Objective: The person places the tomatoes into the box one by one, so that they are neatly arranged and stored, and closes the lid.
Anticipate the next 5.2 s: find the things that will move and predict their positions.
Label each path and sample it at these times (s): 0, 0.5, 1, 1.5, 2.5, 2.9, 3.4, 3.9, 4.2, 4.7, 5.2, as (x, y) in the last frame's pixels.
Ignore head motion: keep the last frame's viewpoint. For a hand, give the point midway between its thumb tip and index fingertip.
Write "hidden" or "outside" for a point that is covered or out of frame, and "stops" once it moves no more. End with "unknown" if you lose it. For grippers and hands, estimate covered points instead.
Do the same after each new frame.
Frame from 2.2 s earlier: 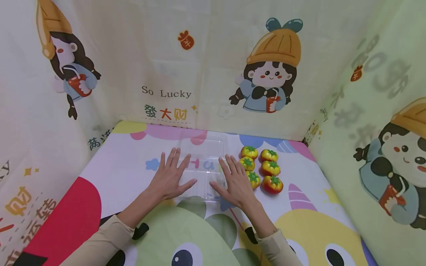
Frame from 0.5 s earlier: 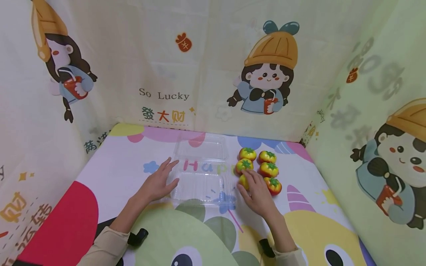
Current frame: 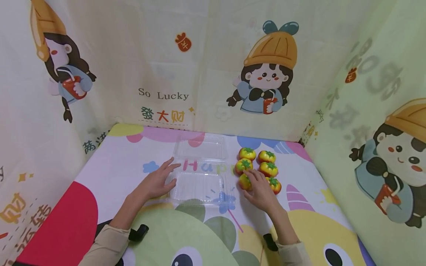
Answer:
red and yellow tomato: (247, 182) (247, 182) (247, 182) (245, 179) (233, 170) (224, 170) (214, 170) (205, 171) (200, 171) (193, 173) (189, 175)
right hand: (243, 184) (244, 185) (243, 185) (242, 183) (229, 174) (220, 173) (211, 173) (201, 173) (195, 173) (188, 175) (185, 176)

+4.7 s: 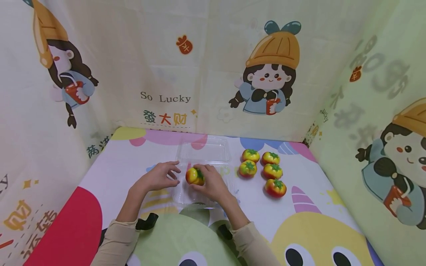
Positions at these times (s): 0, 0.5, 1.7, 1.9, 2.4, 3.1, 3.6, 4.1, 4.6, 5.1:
right hand: (191, 178) (188, 179) (189, 179) (190, 179) (191, 179) (202, 178) (213, 175) (223, 174) (233, 171) (240, 170)

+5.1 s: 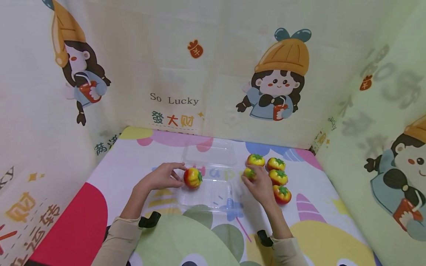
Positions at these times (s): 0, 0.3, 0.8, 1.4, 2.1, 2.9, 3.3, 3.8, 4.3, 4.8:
red and yellow tomato: (251, 174) (251, 174) (252, 174) (252, 174) (253, 175) (251, 172) (247, 173) (240, 174) (232, 176) (224, 179)
right hand: (245, 174) (247, 173) (248, 174) (249, 176) (250, 177) (249, 173) (244, 174) (237, 175) (229, 178) (221, 180)

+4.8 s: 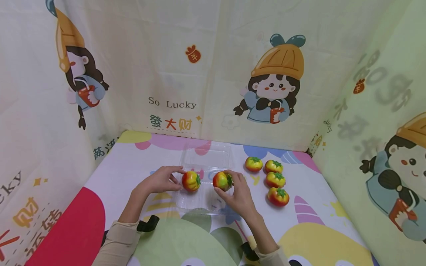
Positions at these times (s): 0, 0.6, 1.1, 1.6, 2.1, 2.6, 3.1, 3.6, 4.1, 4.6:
red and yellow tomato: (222, 181) (213, 187) (206, 191) (200, 195) (195, 197) (188, 199) stops
right hand: (219, 183) (209, 189) (203, 192) (196, 196) (191, 197) (187, 199) (191, 197) (201, 192) (213, 190) (225, 189)

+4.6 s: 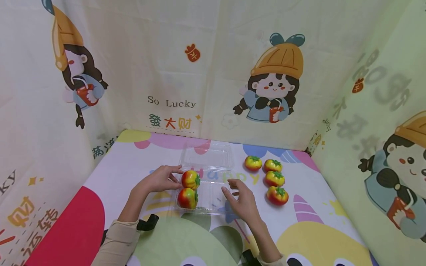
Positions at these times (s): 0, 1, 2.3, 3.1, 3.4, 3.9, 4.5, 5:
right hand: (224, 188) (238, 184) (243, 171) (247, 165) (248, 163) (249, 162) stops

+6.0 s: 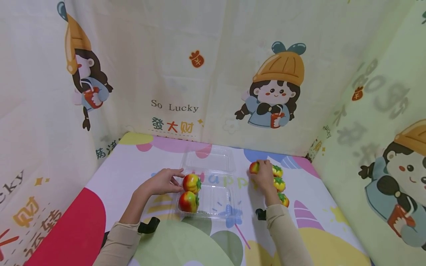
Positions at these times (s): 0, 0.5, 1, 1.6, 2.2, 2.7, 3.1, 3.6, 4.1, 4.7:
red and yellow tomato: (256, 168) (256, 169) (254, 170) (251, 170) (246, 171) (238, 173) (233, 174) (225, 177) (220, 179) (214, 181)
right hand: (254, 168) (255, 168) (255, 170) (251, 170) (246, 171) (238, 173) (232, 175) (224, 177) (219, 179) (212, 181)

